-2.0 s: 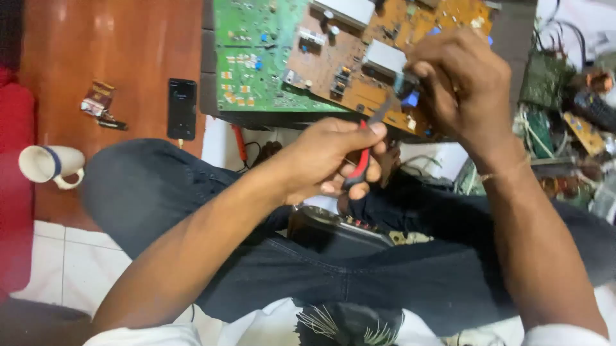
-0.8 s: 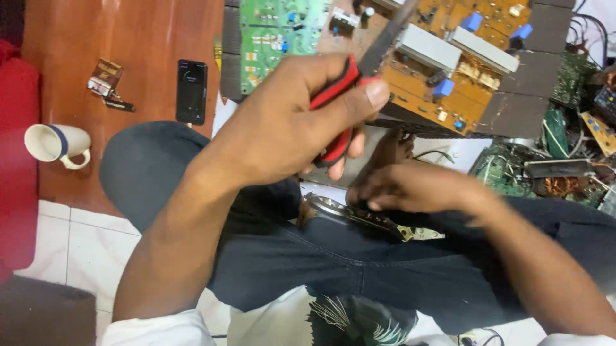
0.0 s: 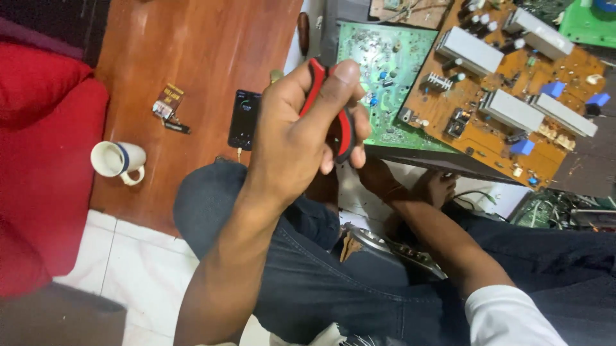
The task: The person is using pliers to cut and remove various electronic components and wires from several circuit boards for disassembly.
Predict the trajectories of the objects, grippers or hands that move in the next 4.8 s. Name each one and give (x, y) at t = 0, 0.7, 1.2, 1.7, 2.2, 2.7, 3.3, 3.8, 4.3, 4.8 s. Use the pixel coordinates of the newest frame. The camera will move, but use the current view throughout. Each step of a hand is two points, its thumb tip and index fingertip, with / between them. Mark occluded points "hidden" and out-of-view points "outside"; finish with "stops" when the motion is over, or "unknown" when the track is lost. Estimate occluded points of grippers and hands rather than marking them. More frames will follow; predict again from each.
red-handled needle-nose pliers: (327, 67) (352, 73) (376, 94) (410, 162) (460, 189) (465, 180) (467, 177) (469, 175) (467, 174) (476, 172)
small black cylindrical capacitor: (517, 136) (517, 136) (517, 136) (517, 136) (517, 136) (523, 148) (513, 148) stops
left hand: (347, 75)/(362, 96) (374, 81)/(383, 103) (393, 102)/(393, 121) (422, 174)/(417, 190) (468, 201)/(461, 216) (473, 190)/(467, 206) (473, 190)/(464, 203) (470, 189)/(459, 204) (473, 182)/(466, 205) (486, 178)/(480, 201)
right hand: (355, 163)/(356, 157) (390, 229)/(363, 223) (448, 89)/(442, 74) (608, 107)/outside (534, 163)/(535, 139) (524, 162)/(521, 140) (516, 153)/(518, 142) (517, 153)/(522, 140) (515, 150)/(521, 141) (517, 143)/(526, 140)

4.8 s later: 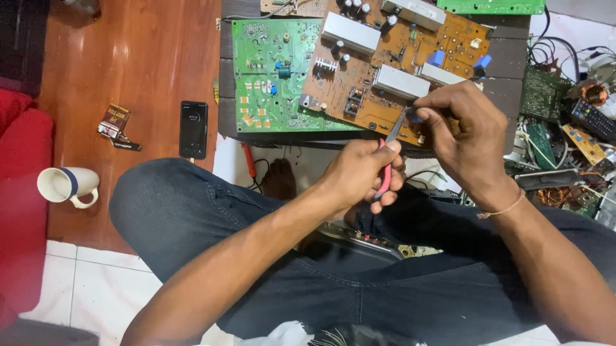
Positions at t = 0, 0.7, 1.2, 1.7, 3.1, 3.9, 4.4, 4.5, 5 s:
left hand: (397, 146)/(396, 168) (398, 149)/(405, 167) (394, 147)/(399, 168) (397, 134)/(401, 155) (386, 148)/(376, 157) (399, 145)/(403, 164) (401, 149)/(402, 167) (402, 147)/(402, 165) (395, 155)/(395, 172)

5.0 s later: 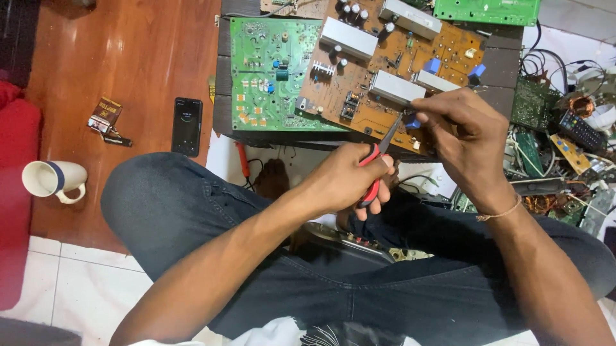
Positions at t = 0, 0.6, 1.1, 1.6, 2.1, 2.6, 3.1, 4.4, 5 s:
red-handled needle-nose pliers: (382, 147) (381, 153) (378, 153) (381, 146) (393, 140) (388, 143) (389, 140) (384, 159) (378, 126)
small black cylindrical capacitor: (409, 111) (406, 114) (404, 114) (405, 114) (407, 112) (407, 113) (407, 113) (415, 113) (416, 138)
left hand: (389, 160)/(389, 177) (384, 163)/(384, 182) (382, 163)/(384, 180) (388, 154)/(389, 172) (401, 137)/(407, 156) (395, 146)/(395, 165) (398, 141)/(403, 159) (400, 168)/(393, 183) (421, 150)/(410, 124)
right hand: (417, 116)/(416, 104) (413, 107)/(412, 106) (411, 109)/(411, 107) (411, 107)/(413, 108) (416, 109)/(419, 107) (413, 110)/(415, 108) (415, 107)/(414, 104) (421, 111)/(425, 107) (425, 136)/(424, 127)

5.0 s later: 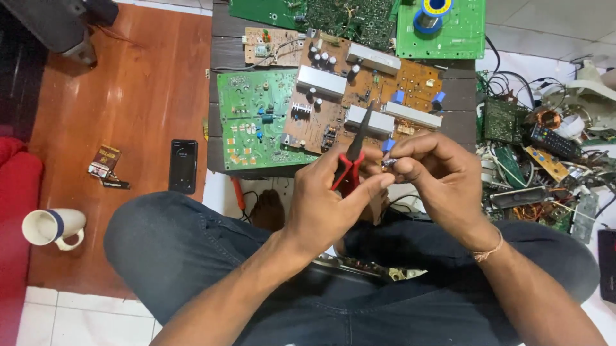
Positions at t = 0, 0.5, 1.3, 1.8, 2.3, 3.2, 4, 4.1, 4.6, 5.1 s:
red-handled needle-nose pliers: (351, 157) (356, 162) (348, 157) (344, 153) (231, 101) (338, 149) (370, 207) (370, 205) (355, 185) (354, 173)
small black cylindrical capacitor: (390, 162) (388, 165) (386, 166) (381, 164) (437, 123) hidden hidden hidden hidden hidden
left hand: (392, 175)/(379, 153) (380, 175)/(377, 162) (374, 173)/(376, 166) (362, 173)/(363, 170) (244, 113)/(236, 130) (347, 167)/(356, 158) (377, 220)/(382, 217) (377, 219)/(382, 216) (364, 194)/(372, 198) (359, 179)/(373, 184)
right hand: (397, 161)/(397, 152) (394, 162)/(394, 154) (394, 162)/(394, 153) (394, 167)/(394, 154) (442, 119)/(441, 121) (407, 161)/(412, 151) (397, 159)/(402, 141) (393, 160)/(397, 142) stops

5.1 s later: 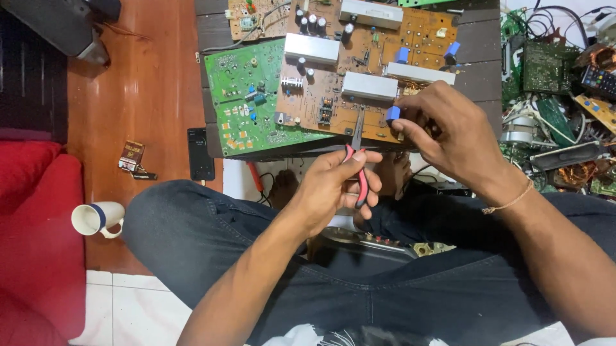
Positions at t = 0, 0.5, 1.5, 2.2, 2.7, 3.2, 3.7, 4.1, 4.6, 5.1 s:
red-handled needle-nose pliers: (355, 148) (358, 146) (353, 156) (348, 149) (349, 141) (350, 137) (351, 138) (348, 137) (341, 126) (350, 134)
left hand: (360, 155)/(379, 158) (363, 150)/(379, 159) (358, 164)/(375, 173) (352, 158)/(373, 158) (352, 151)/(373, 153) (353, 150)/(372, 153) (354, 145)/(376, 146) (357, 148)/(370, 149) (336, 122)/(357, 127) (359, 140)/(375, 144)
right hand: (398, 124)/(399, 108) (399, 124)/(405, 116) (396, 126)/(399, 116) (388, 115)/(387, 99) (396, 93)/(385, 74) (396, 94)/(389, 65) (403, 105)/(363, 92) stops

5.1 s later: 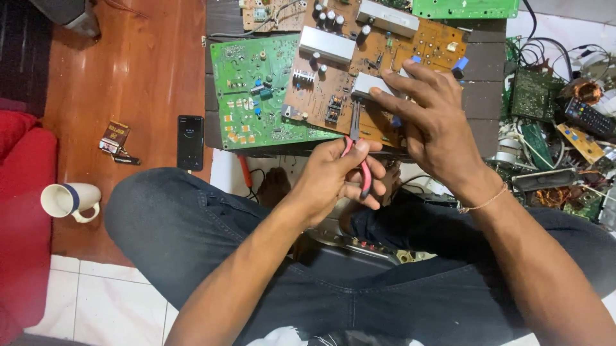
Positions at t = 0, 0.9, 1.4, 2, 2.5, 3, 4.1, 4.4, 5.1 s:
red-handled needle-nose pliers: (354, 137) (353, 142) (352, 144) (345, 146) (351, 136) (345, 139) (343, 137) (335, 142) (348, 139)
left hand: (364, 144)/(377, 149) (364, 151)/(377, 155) (360, 148)/(375, 160) (350, 149)/(362, 167) (352, 134)/(371, 151) (353, 143)/(358, 165) (351, 140)/(354, 166) (345, 144)/(343, 172) (347, 134)/(353, 161)
right hand: (412, 115)/(374, 94) (404, 110)/(374, 94) (406, 113)/(373, 96) (406, 117)/(372, 100) (406, 113)/(373, 97) (409, 113)/(375, 96) (410, 114)/(374, 94) (404, 115)/(372, 95) (369, 119)/(357, 109)

